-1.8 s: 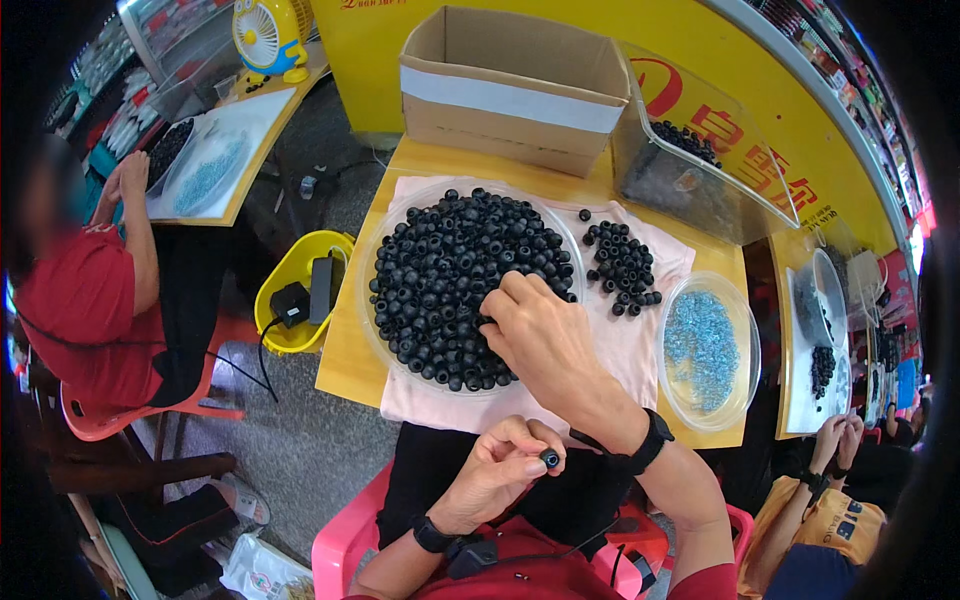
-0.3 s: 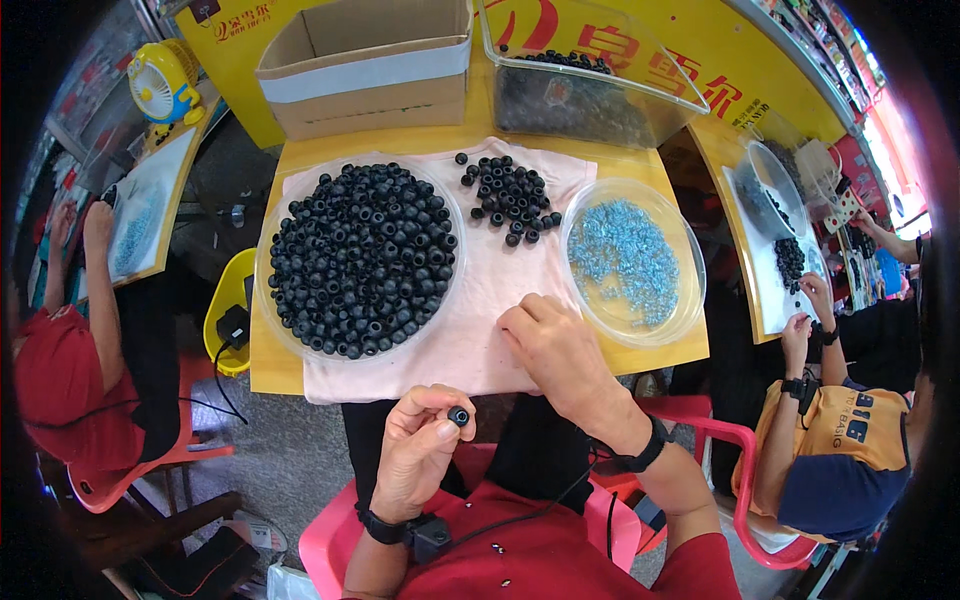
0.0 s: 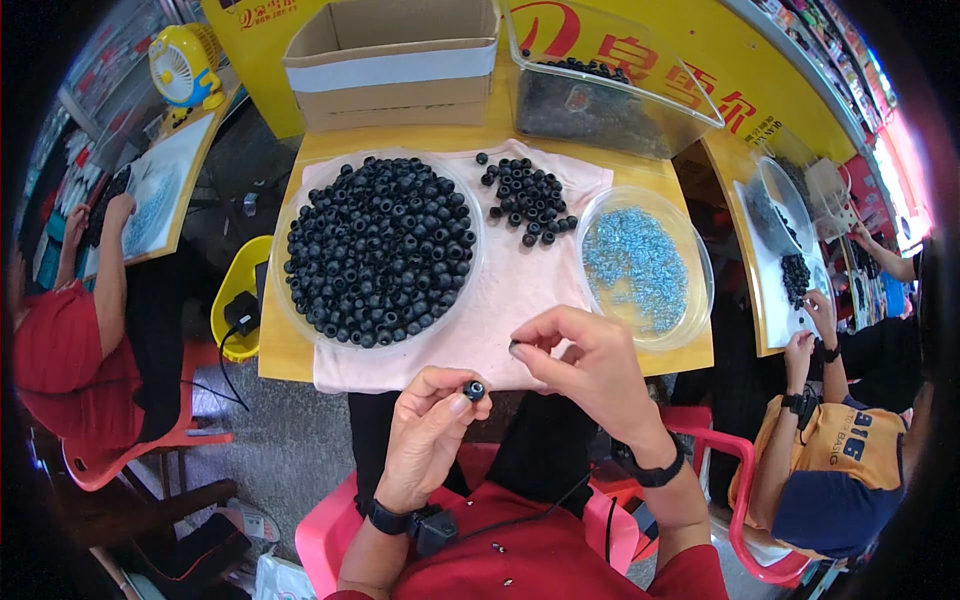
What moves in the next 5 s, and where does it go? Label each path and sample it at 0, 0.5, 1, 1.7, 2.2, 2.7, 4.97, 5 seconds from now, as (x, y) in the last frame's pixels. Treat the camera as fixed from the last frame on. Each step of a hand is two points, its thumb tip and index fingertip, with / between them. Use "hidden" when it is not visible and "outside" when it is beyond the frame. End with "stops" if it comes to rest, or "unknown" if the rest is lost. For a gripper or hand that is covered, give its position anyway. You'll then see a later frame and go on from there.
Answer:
black round bead: (474, 390) (496, 385) (502, 386) (511, 395) (596, 78) hidden hidden hidden
small black plug: (514, 346) (508, 372) (512, 377) hidden hidden hidden hidden hidden
left hand: (457, 399)/(465, 378) (485, 398)/(482, 376) (488, 396)/(487, 381) (501, 409)/(503, 393) (414, 309)/(407, 283) (410, 298)/(403, 280) (484, 407)/(483, 384) (484, 407)/(483, 385)
right hand: (522, 354)/(523, 340) (519, 380)/(519, 366) (520, 398)/(526, 375) (527, 415)/(534, 407) (599, 92)/(614, 91) (646, 84)/(648, 88) (514, 406)/(517, 389) (514, 406)/(515, 388)

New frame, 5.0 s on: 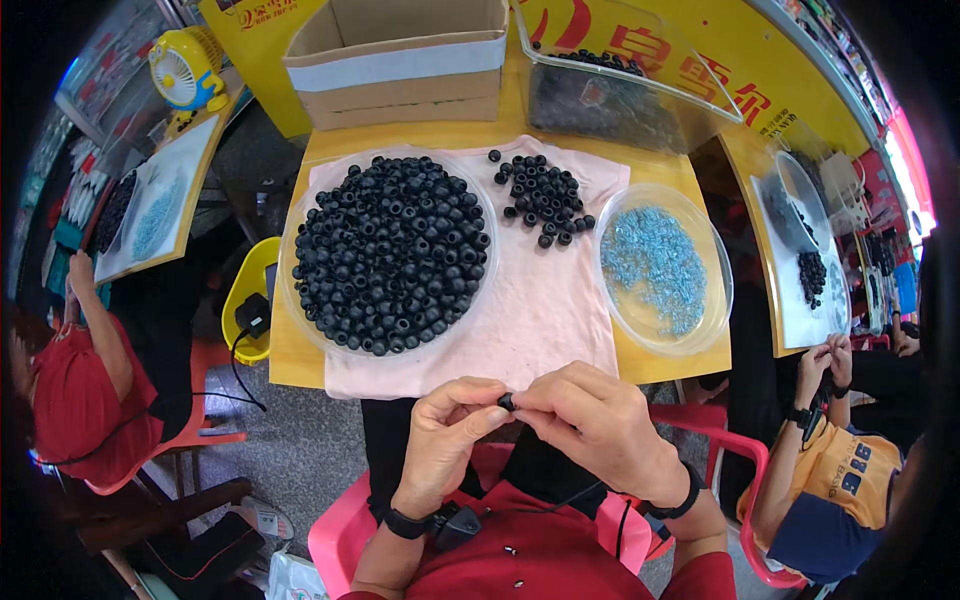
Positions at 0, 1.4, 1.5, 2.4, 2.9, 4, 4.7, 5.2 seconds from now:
black round bead: (506, 402) (474, 415) (466, 422) (468, 422) (475, 427) (546, 343) stops
left hand: (498, 414)/(497, 392) (464, 427)/(461, 416) (459, 433)/(453, 421) (458, 436)/(456, 418) (465, 436)/(462, 420) (538, 355)/(545, 335) stops
right hand: (529, 414)/(530, 397) (434, 328)/(430, 312) (431, 318)/(427, 301) (399, 280)/(394, 270) (513, 328)/(512, 312) (556, 339)/(558, 327) (554, 340)/(563, 323) (564, 331)/(578, 327)

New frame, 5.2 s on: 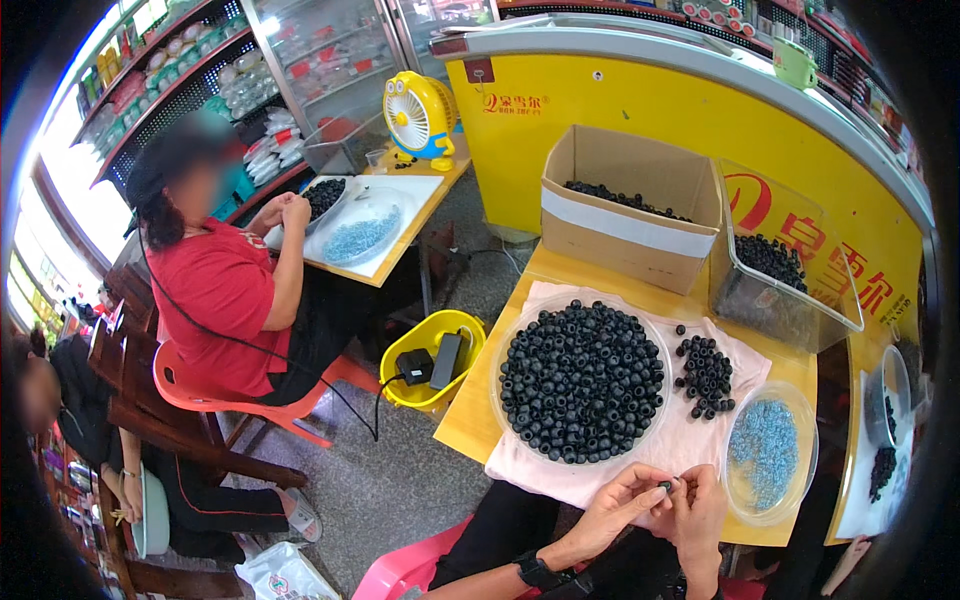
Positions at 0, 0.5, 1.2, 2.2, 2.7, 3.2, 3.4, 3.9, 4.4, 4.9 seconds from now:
black round bead: (665, 486) (665, 489) hidden (639, 474) (634, 471) (635, 491) (621, 499) (612, 509) (618, 518) (633, 531)
black round bead: hidden hidden (674, 495) (658, 472) stops
small black plug: hidden hidden hidden (675, 480) (673, 481) (675, 483) (676, 483) (678, 477) (656, 517) (647, 528)
left hand: (658, 491)/(668, 478) (658, 491)/(673, 480) (665, 505)/(674, 485) (648, 485)/(654, 464) (635, 478)/(647, 458) (629, 497)/(634, 475) (612, 505)/(619, 484) (602, 516)/(611, 493) (606, 524)/(617, 509) (621, 539)/(627, 521)
right hand: (677, 482)/(688, 482) (676, 485)/(688, 483) (683, 493)/(689, 494) (680, 490)/(686, 479) (674, 498)/(680, 479) (652, 490)/(661, 475) (665, 491)/(676, 471) (677, 492)/(684, 482) (665, 521)/(669, 511) (651, 535)/(657, 519)

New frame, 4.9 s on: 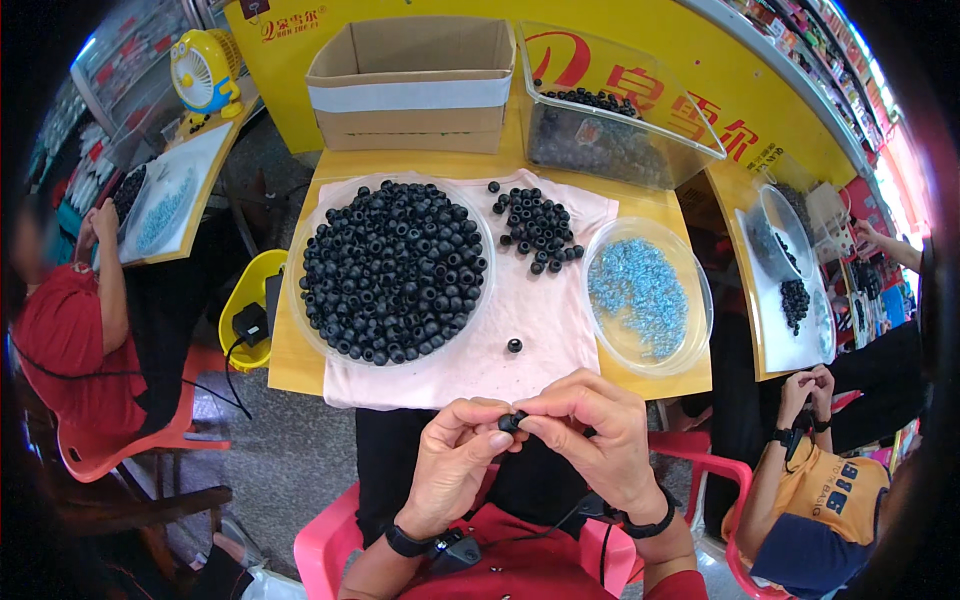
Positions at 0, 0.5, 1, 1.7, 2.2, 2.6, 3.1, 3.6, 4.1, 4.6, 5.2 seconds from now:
black round bead: (509, 423) (507, 425) (524, 440) (646, 109) hidden hidden hidden hidden hidden hidden hidden
black round bead: (514, 345) (514, 345) (514, 345) (514, 345) (518, 353) (521, 360) (515, 400) (519, 400) (508, 405) (505, 409) (521, 418)
small blue spring: hidden hidden hidden hidden hidden hidden hidden (640, 326) (544, 404) (528, 415) (528, 412)
left hand: (499, 437)/(495, 413) (488, 435)/(497, 418) (503, 442)/(509, 438) (512, 376)/(515, 353) (513, 364)/(517, 335) (515, 371)/(521, 350) (508, 406)/(513, 384) (505, 406)/(517, 385) (498, 416)/(503, 388) (501, 419)/(503, 383) (512, 430)/(513, 405)
right hand: (530, 423)/(527, 403) (521, 436)/(523, 409) (532, 454)/(534, 426) (645, 122)/(658, 126) (672, 163)/(676, 172) (627, 333)/(630, 328) (623, 333)/(626, 326) (641, 336)/(638, 325) (555, 409)/(549, 395) (535, 433)/(541, 413) (533, 435)/(537, 413)

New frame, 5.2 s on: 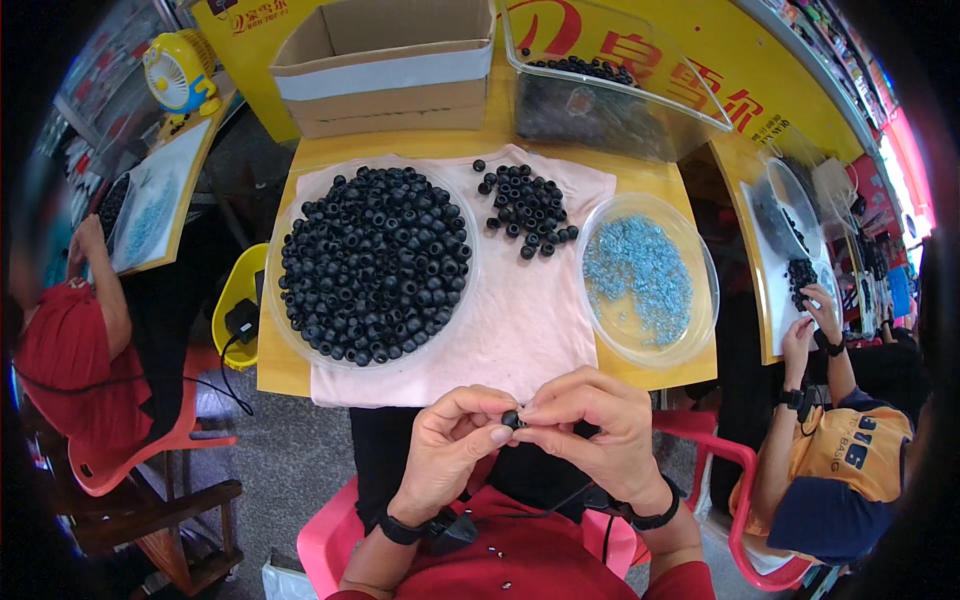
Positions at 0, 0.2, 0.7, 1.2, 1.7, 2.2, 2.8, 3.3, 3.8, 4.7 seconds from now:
black round bead: (511, 418) (497, 411) (432, 401) (425, 412) (431, 413) (428, 409) (430, 407) (438, 405) (445, 410) (456, 406)
left hand: (503, 429)/(504, 403) (487, 421)/(493, 398) (425, 406)/(433, 388) (419, 422)/(428, 400) (423, 424)/(432, 402) (424, 419)/(430, 397) (424, 416)/(429, 397) (432, 414)/(436, 396) (437, 418)/(445, 396) (445, 412)/(452, 393)
right hand: (524, 436)/(528, 414) (515, 432)/(510, 407) (442, 375)/(432, 345) (397, 283)/(397, 269) (399, 292)/(396, 271) (397, 293)/(392, 274) (391, 289)/(388, 272) (407, 290)/(405, 283) (406, 287)/(407, 283) (395, 293)/(388, 276)

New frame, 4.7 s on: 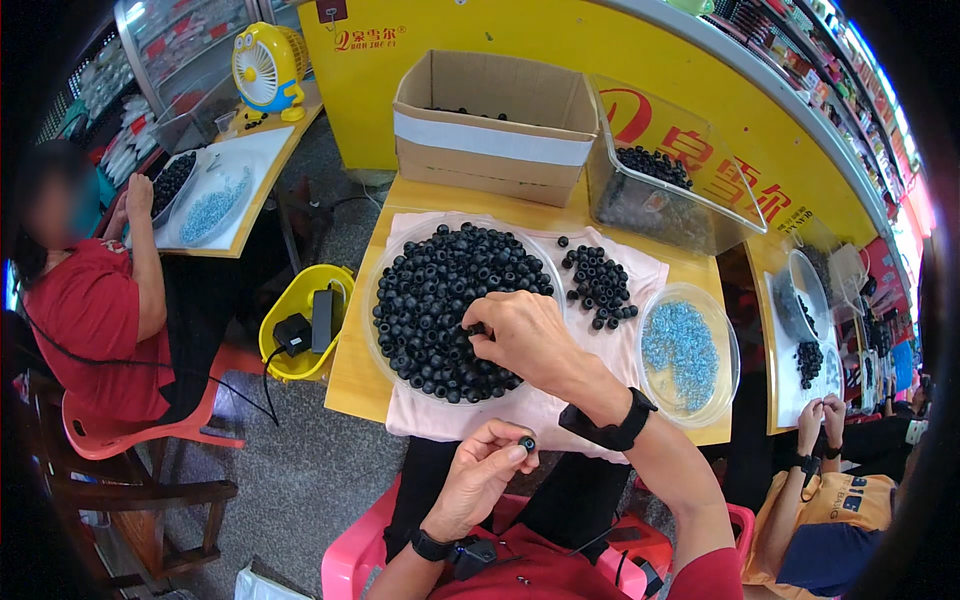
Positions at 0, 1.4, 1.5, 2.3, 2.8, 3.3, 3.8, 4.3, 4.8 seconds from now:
black round bead: (526, 444) (535, 449) (534, 447) (543, 419) (534, 428) (519, 438) (519, 438) (519, 438) (552, 444)
small black plug: hidden (573, 390) (578, 394) (567, 427) (562, 428) (557, 429) (558, 428) (553, 427) (574, 439)
left hand: (515, 449)/(522, 433) (529, 453)/(531, 443) (527, 452)/(530, 442) (540, 428)/(541, 412) (526, 434)/(531, 418) (510, 444)/(513, 429) (512, 446)/(515, 430) (509, 446)/(514, 427) (542, 453)/(543, 435)
right hand: (479, 340)/(474, 325) (577, 397)/(583, 384) (580, 403)/(585, 391) (574, 447)/(577, 434) (562, 435)/(566, 421) (562, 440)/(567, 428) (564, 441)/(568, 424) (560, 436)/(562, 425) (582, 446)/(584, 433)

